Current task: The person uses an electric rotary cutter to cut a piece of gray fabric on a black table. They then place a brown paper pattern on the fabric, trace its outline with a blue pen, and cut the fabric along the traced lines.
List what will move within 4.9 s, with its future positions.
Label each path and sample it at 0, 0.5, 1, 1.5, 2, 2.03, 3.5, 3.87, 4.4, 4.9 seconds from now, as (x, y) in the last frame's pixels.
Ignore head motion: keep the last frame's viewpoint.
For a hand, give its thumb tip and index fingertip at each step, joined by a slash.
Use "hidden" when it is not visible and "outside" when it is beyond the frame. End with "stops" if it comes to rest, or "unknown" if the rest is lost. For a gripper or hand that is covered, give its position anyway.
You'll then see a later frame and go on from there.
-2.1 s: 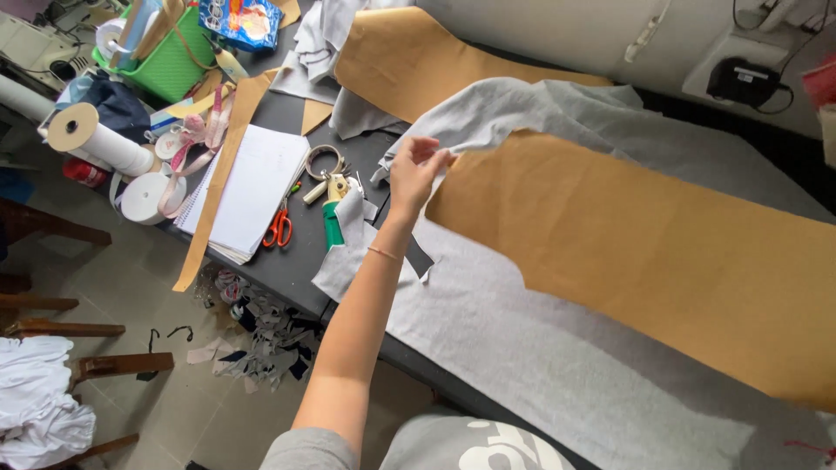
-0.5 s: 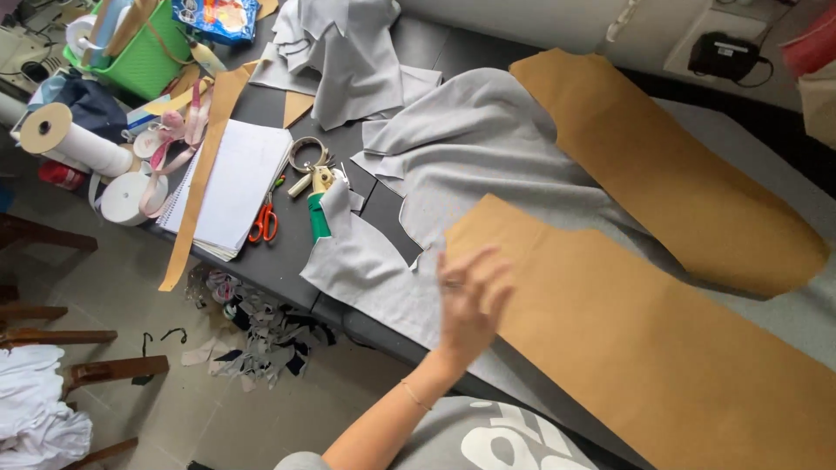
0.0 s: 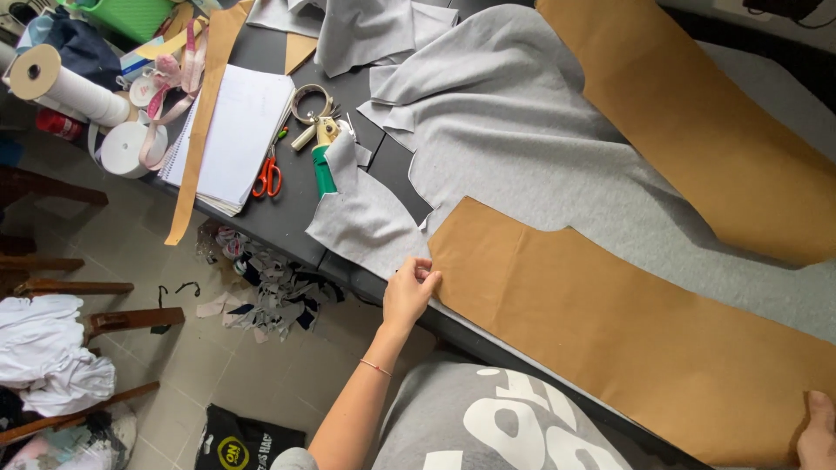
brown paper bodice pattern: (634, 337) (633, 338) (612, 328) (613, 327) (593, 314) (594, 315) (605, 308) stops
blue pen with white cap: hidden outside (783, 449) (797, 465) (800, 463) (800, 462) (452, 247) (433, 246) (445, 201) (481, 169)
left hand: (436, 275)/(430, 270) (434, 272)/(421, 275) (428, 270)/(413, 274) (428, 279)/(417, 276) (433, 277)/(424, 276) (432, 278)/(424, 276) (488, 316)/(473, 281) (480, 318)/(473, 289) (467, 312)/(463, 257) (463, 306)/(459, 241)
right hand: (819, 392)/(805, 391) (779, 448)/(823, 430) (751, 433)/(800, 429) (747, 453)/(807, 440) (752, 440)/(804, 436) (752, 439)/(802, 435) (433, 259)/(431, 253) (422, 258)/(421, 255) (429, 213)/(429, 211) (459, 175)/(464, 175)

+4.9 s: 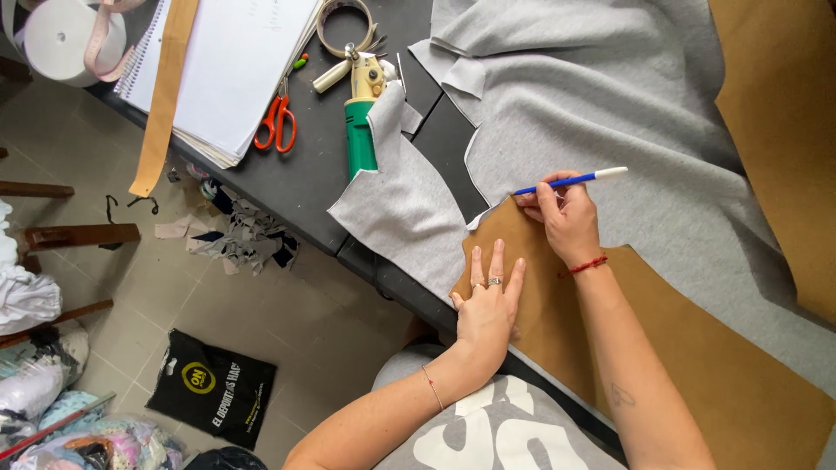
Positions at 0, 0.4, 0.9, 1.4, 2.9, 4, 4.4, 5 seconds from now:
brown paper bodice pattern: (666, 359) (666, 359) (666, 359) (666, 359) (666, 359) outside outside hidden
blue pen with white cap: (570, 181) (572, 219) (680, 257) (694, 295) outside outside outside (478, 385)
left hand: (513, 340)/(521, 262) (520, 338)/(524, 262) (521, 340)/(530, 259) (642, 368)/(670, 360) outside outside outside (496, 447)/(496, 452)
right hand: (540, 184)/(543, 181) (554, 209)/(553, 203) (664, 253)/(666, 253) (703, 292)/(699, 285) outside outside outside (469, 444)/(478, 425)

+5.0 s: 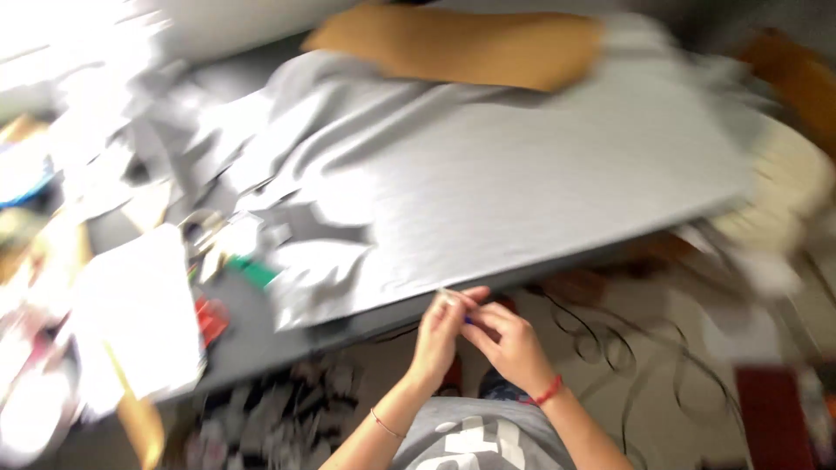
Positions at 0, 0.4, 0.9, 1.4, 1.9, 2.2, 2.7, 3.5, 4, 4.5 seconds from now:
blue pen with white cap: (458, 309) (244, 320) (250, 324) stops
green electric rotary cutter: (246, 266) (246, 266) (252, 255) (236, 293) (324, 301) (567, 282) (807, 271) (820, 255) (820, 252) (811, 241)
large gray fabric: (483, 170) (483, 170) (483, 170) (483, 170) (483, 170) (508, 158) (495, 186) stops
left hand: (458, 303)/(472, 311) (241, 338)/(216, 322) (255, 342)/(243, 316) (265, 384)/(269, 365) (313, 316)/(288, 306) (297, 280)/(283, 275) (420, 262)/(385, 237) (721, 207)/(724, 197) (716, 204)/(723, 196) (708, 210)/(722, 198)
right hand: (463, 329)/(461, 317) (283, 303)/(275, 275) (267, 286)/(256, 250) (223, 309)/(238, 297) (326, 321)/(298, 313) (559, 316)/(548, 300) (799, 295)/(802, 283) (818, 275)/(811, 263) (821, 277)/(813, 261) (807, 259)/(801, 238)

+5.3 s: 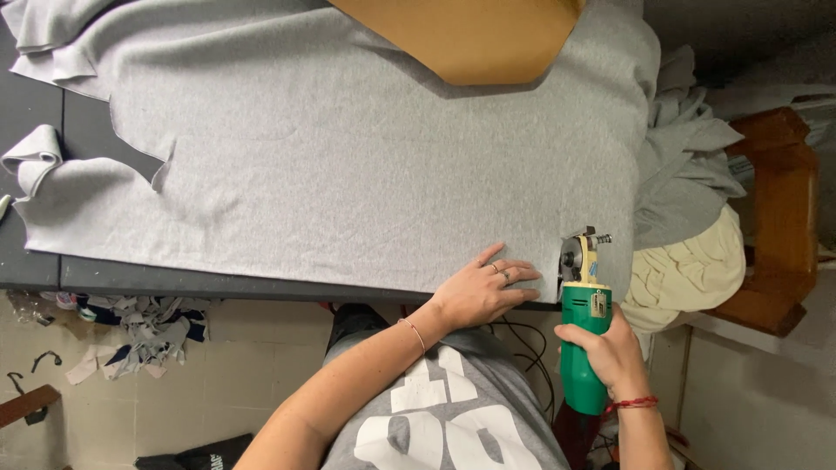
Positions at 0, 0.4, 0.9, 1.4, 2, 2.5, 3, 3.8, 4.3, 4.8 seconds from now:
green electric rotary cutter: (585, 313) (585, 251) (602, 192) (638, 154) (575, 134) (493, 125) (417, 122) (341, 100) (308, 81) (288, 107)
left hand: (520, 301)/(535, 293) (522, 297)/(531, 292) (545, 361)/(543, 346) (489, 309)/(485, 309) (465, 284)/(449, 287) (410, 285)/(403, 285) (345, 276)/(344, 280) (342, 280)/(337, 281) (359, 279)/(356, 281) (354, 284)/(348, 286)
right hand: (561, 327)/(577, 318) (546, 268)/(580, 253) (582, 215)/(590, 203) (671, 188)/(643, 168) (609, 161)/(572, 141) (523, 153)/(490, 130) (445, 150)/(433, 130) (363, 131)/(357, 106) (342, 84)/(323, 83) (317, 120)/(301, 108)

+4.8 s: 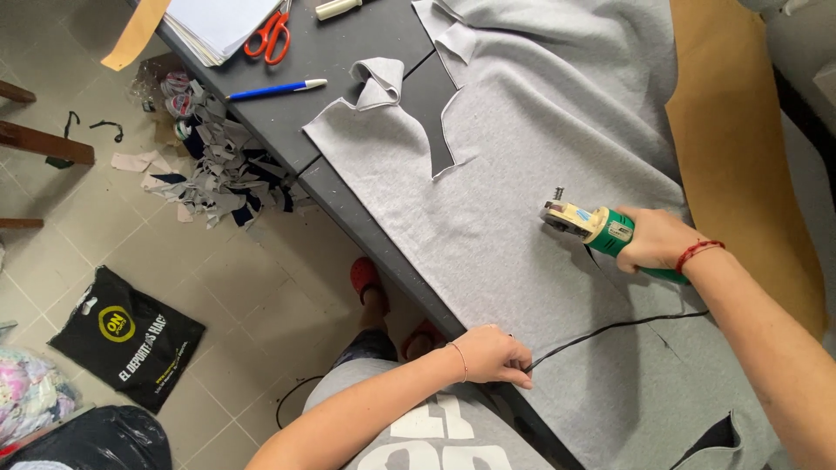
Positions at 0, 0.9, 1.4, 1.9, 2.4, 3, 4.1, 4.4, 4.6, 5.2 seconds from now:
green electric rotary cutter: (609, 232) (548, 193) (528, 176) (458, 302) (437, 326) (337, 311) (399, 259) (409, 236) (375, 246) (388, 190)
large gray fabric: (588, 163) (588, 163) (588, 163) (566, 115) (591, 169) (568, 132) stops
small gray fabric scrap: hidden hidden hidden (348, 102) (366, 123) (366, 123) (366, 123) (366, 123) (370, 111) (370, 102)
left hand: (531, 387)/(515, 377) (527, 388)/(516, 380) (454, 206)/(466, 203) (408, 149)/(433, 153) (488, 130)/(483, 111) (459, 123)/(474, 130) (364, 206)/(367, 208) (371, 202)/(369, 196) (369, 177)/(364, 175) (361, 164)/(381, 165)
right hand: (635, 271)/(609, 235) (555, 230)/(563, 211) (528, 225)/(534, 205) (420, 304)/(441, 300) (404, 304)/(445, 318) (304, 306)/(319, 319) (361, 260)/(396, 270) (369, 240)/(412, 244) (342, 225)/(381, 249) (372, 152)/(390, 201)

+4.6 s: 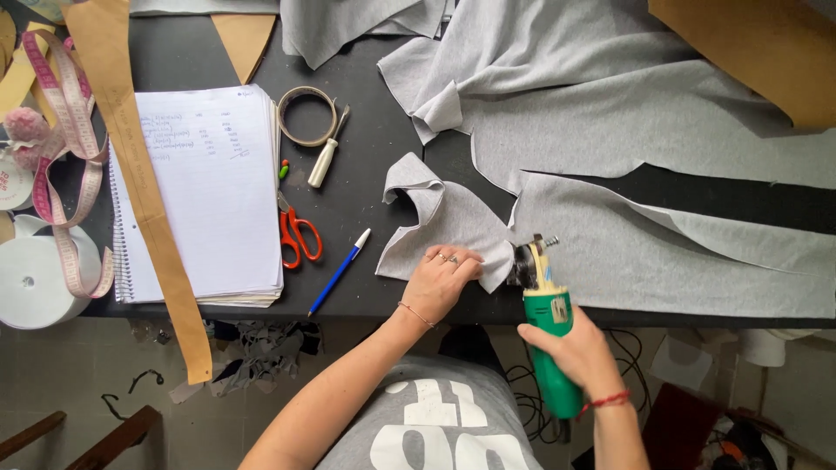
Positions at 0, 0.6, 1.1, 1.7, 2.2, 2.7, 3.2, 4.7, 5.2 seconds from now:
green electric rotary cutter: (549, 320) (534, 277) (545, 220) (533, 246) (515, 300) (585, 320) (818, 393) hidden hidden
long gray fabric panel: (673, 258) (673, 258) (673, 258) (673, 258) (673, 258) (673, 258) (765, 274) (606, 309) (587, 220)
small gray fabric scrap: (447, 225) (448, 221) (442, 227) (428, 254) (266, 405) hidden hidden hidden hidden
left hand: (483, 270)/(476, 271) (470, 268)/(492, 256) (466, 274)/(483, 267) (460, 304)/(470, 298) (205, 410)/(216, 423) (353, 363)/(357, 354) (586, 232)/(561, 231) (287, 311)/(328, 281) (216, 287)/(274, 254)
right hand: (518, 332)/(543, 313) (505, 264)/(528, 277) (514, 206)/(539, 220) (511, 262)/(533, 253) (501, 305)/(500, 292) (578, 332)/(565, 316) (799, 385)/(774, 383) unknown

